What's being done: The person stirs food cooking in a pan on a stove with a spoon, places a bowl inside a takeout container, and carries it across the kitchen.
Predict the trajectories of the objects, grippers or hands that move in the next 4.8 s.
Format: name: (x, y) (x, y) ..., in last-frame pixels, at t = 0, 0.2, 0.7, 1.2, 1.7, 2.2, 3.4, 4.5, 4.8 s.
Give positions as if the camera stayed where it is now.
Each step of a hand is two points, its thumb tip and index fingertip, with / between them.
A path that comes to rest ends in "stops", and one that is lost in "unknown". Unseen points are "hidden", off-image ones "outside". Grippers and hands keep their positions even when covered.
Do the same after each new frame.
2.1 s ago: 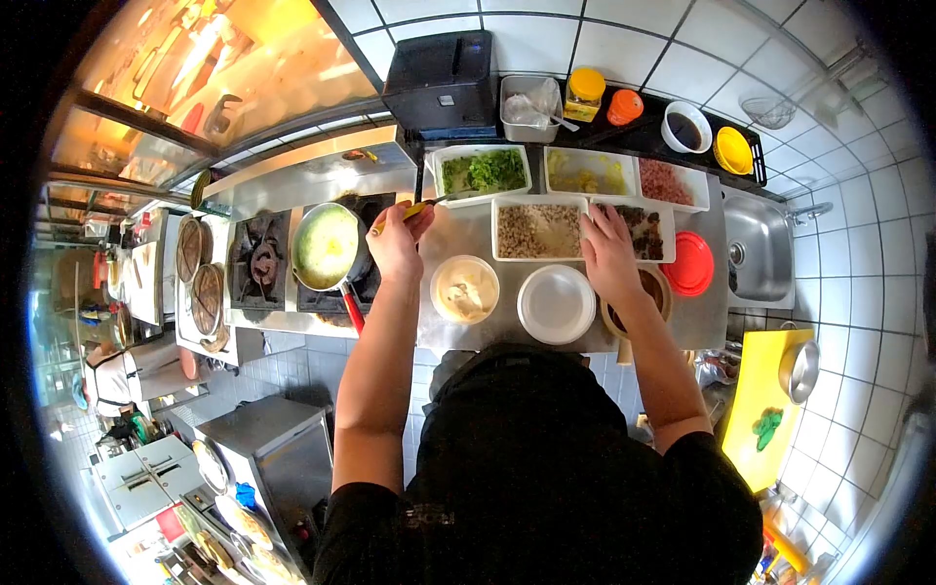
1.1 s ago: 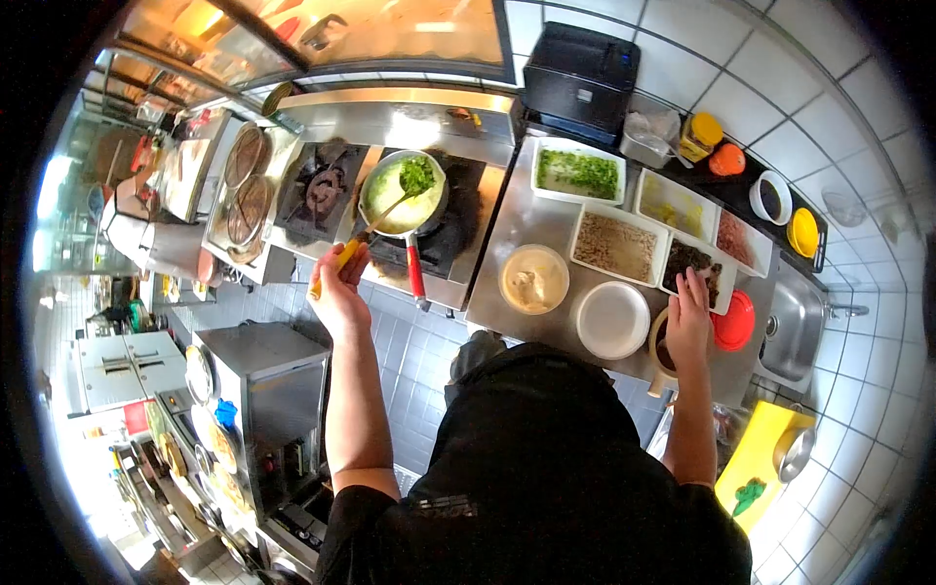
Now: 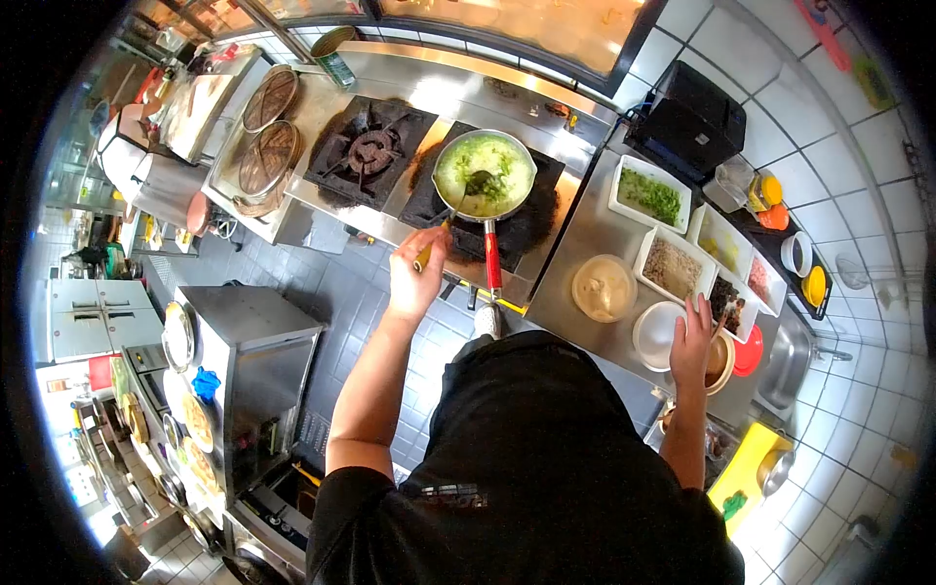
metal ladle with yellow handle: (452, 216) (443, 213) (445, 213) (464, 207) (467, 207) (464, 202) (498, 203) (484, 222) (474, 202)
left hand: (440, 242)/(442, 232) (428, 223)/(435, 217) (437, 235)/(438, 237) (454, 226)/(451, 228) (455, 219)/(443, 221) (453, 210)/(438, 215) (480, 257)/(493, 236) (475, 260)/(483, 243) (468, 247)/(479, 227)

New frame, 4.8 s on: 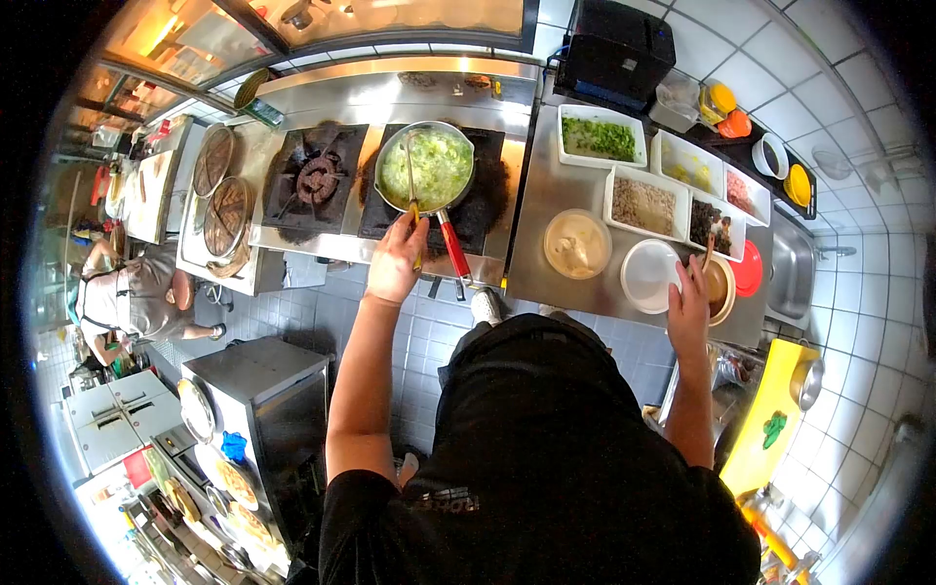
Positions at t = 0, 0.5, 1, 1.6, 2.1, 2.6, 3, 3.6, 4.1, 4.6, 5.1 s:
metal ladle with yellow handle: (412, 199) (389, 221) (406, 227) (415, 235) (424, 225) (443, 197) (465, 211) (456, 200) (441, 194) (401, 200) (360, 218)
left hand: (420, 244)/(424, 221) (348, 249)/(360, 239) (407, 287)/(413, 269) (427, 303)/(424, 282) (433, 294)/(436, 277) (418, 242)/(420, 234) (437, 249)/(443, 243) (430, 237)/(431, 237) (412, 232)/(417, 225) (382, 242)/(390, 239) (378, 265)/(375, 258)
right hand: (675, 287)/(680, 265) (665, 290)/(671, 268) (653, 283)/(657, 259) (640, 303)/(648, 277) (711, 285)/(726, 267) (742, 205)/(752, 194) (717, 193)/(717, 171) (736, 184)/(734, 183) (759, 198)/(753, 193) (660, 172)/(653, 167) (428, 126)/(419, 123)

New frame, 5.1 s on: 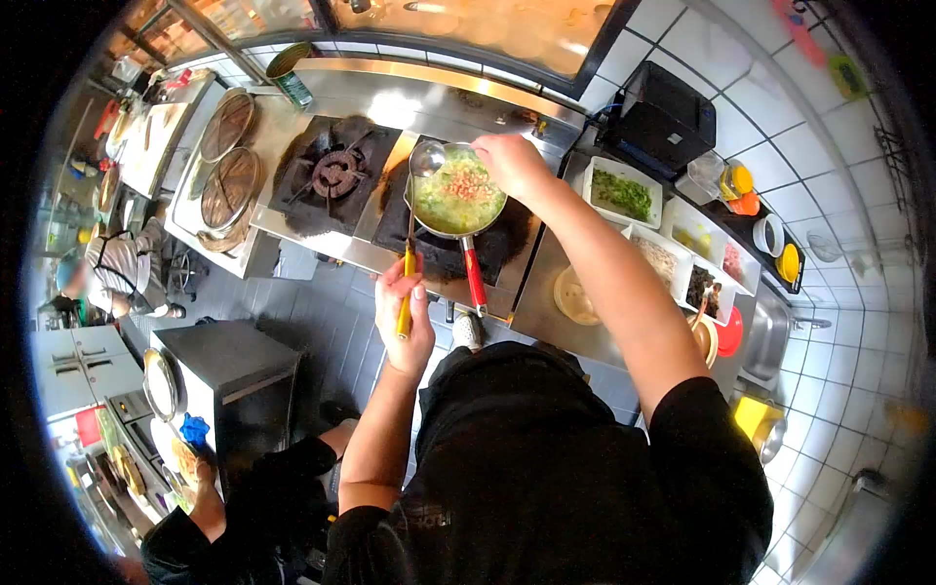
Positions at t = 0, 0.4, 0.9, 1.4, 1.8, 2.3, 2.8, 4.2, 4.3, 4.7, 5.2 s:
metal ladle with yellow handle: (411, 234) (438, 244) (548, 254) (667, 300) (694, 312) (666, 281) (513, 231) (740, 322) (737, 326) (735, 331) (735, 305)
left hand: (421, 286)/(420, 278) (444, 300)/(450, 287) (529, 304)/(533, 284) (641, 342)/(662, 333) (681, 336)/(688, 327) (642, 283)/(641, 283) (514, 286)/(521, 267) (720, 347)/(730, 341) (716, 350)/(724, 345) (718, 352)/(722, 349) (732, 297)/(728, 296)
right hand: (483, 153)/(472, 147) (491, 181)/(488, 156) (705, 274)/(705, 276) (687, 309)/(687, 308) (687, 308)/(687, 308) (685, 306)/(685, 309) (711, 313)/(722, 300) (726, 328)/(726, 325) stops

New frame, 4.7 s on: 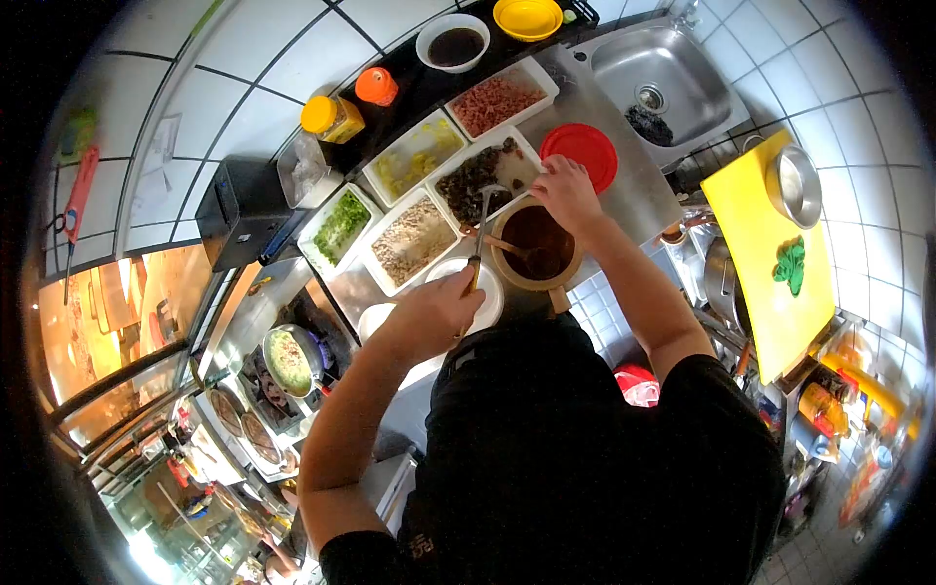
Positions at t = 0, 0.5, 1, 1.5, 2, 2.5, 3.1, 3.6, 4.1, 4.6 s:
metal ladle with yellow handle: (480, 246) (434, 235) (374, 272) (268, 425) (289, 402) (288, 447) (292, 408) (292, 433) (282, 427) (290, 416)
left hand: (468, 308)/(472, 297) (402, 253)/(411, 245) (340, 312)/(346, 300) (285, 452)/(282, 444) (319, 418)/(306, 407) (308, 460)/(298, 453) (323, 421)/(310, 411) (290, 448)/(293, 440) (287, 443)/(287, 434) (298, 428)/(302, 425)
right hand: (534, 194)/(539, 188) (537, 197)/(539, 185) (553, 200)/(556, 182) (609, 216)/(615, 207) (541, 230)/(546, 202) (528, 231)/(533, 201) (547, 233)/(550, 202) (554, 236)/(563, 207) (528, 251)/(537, 220) (526, 247)/(529, 217)

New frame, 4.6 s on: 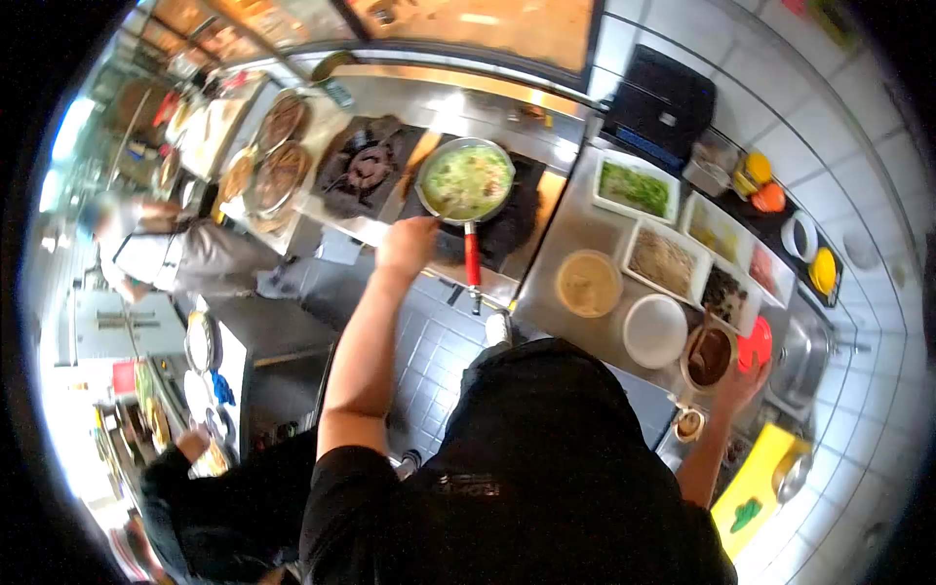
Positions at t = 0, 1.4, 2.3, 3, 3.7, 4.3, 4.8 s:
metal ladle with yellow handle: (440, 215) (445, 227) (444, 195) (460, 226) (450, 235) (446, 217) (452, 229)
left hand: (432, 231)/(431, 235) (428, 244)/(429, 248) (422, 232)/(428, 213) (438, 260)/(439, 246) (429, 286)/(435, 262) (445, 241)/(447, 221) (427, 256)/(438, 244)
right hand: (741, 360)/(757, 351) (740, 366)/(758, 356) (697, 361)/(704, 363) (705, 367)/(710, 361) (616, 320)/(632, 302) (624, 325)/(638, 307) (632, 329)/(647, 314)

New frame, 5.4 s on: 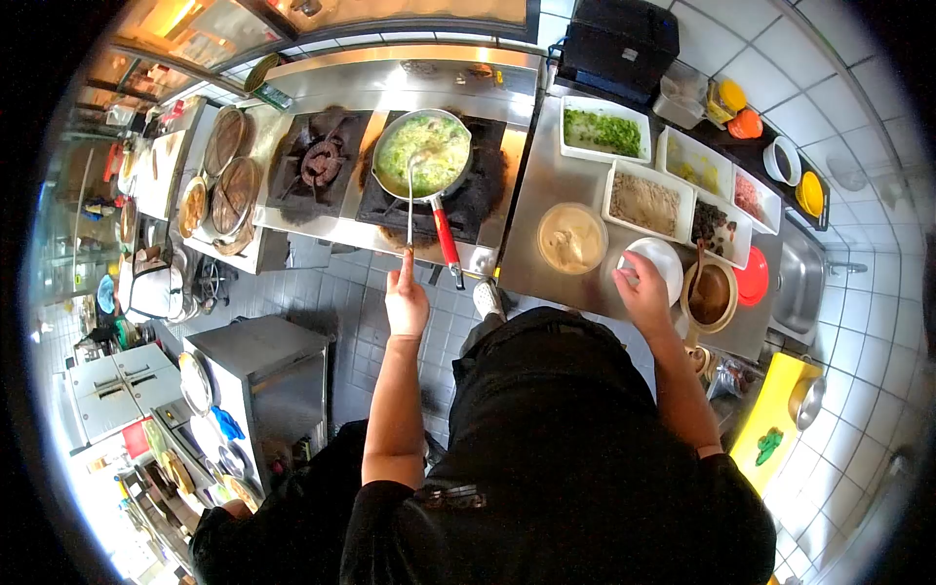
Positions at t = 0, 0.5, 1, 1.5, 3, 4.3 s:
metal ladle with yellow handle: (409, 227) (413, 225) (393, 207) (511, 242) (536, 275) (454, 201)
round plastic tub of beige paste: (572, 238) (572, 238) (559, 229) (548, 218) (549, 215) (562, 218)
left hand: (411, 286)/(407, 248) (418, 286)/(412, 252) (393, 281)/(400, 248) (485, 311)/(491, 286) (500, 327)/(519, 293) (480, 265)/(470, 223)
right hand: (617, 275)/(628, 254) (604, 269)/(618, 249) (588, 242)/(581, 243) (578, 234)/(577, 238) (576, 233)/(576, 236) (599, 261)/(603, 252)

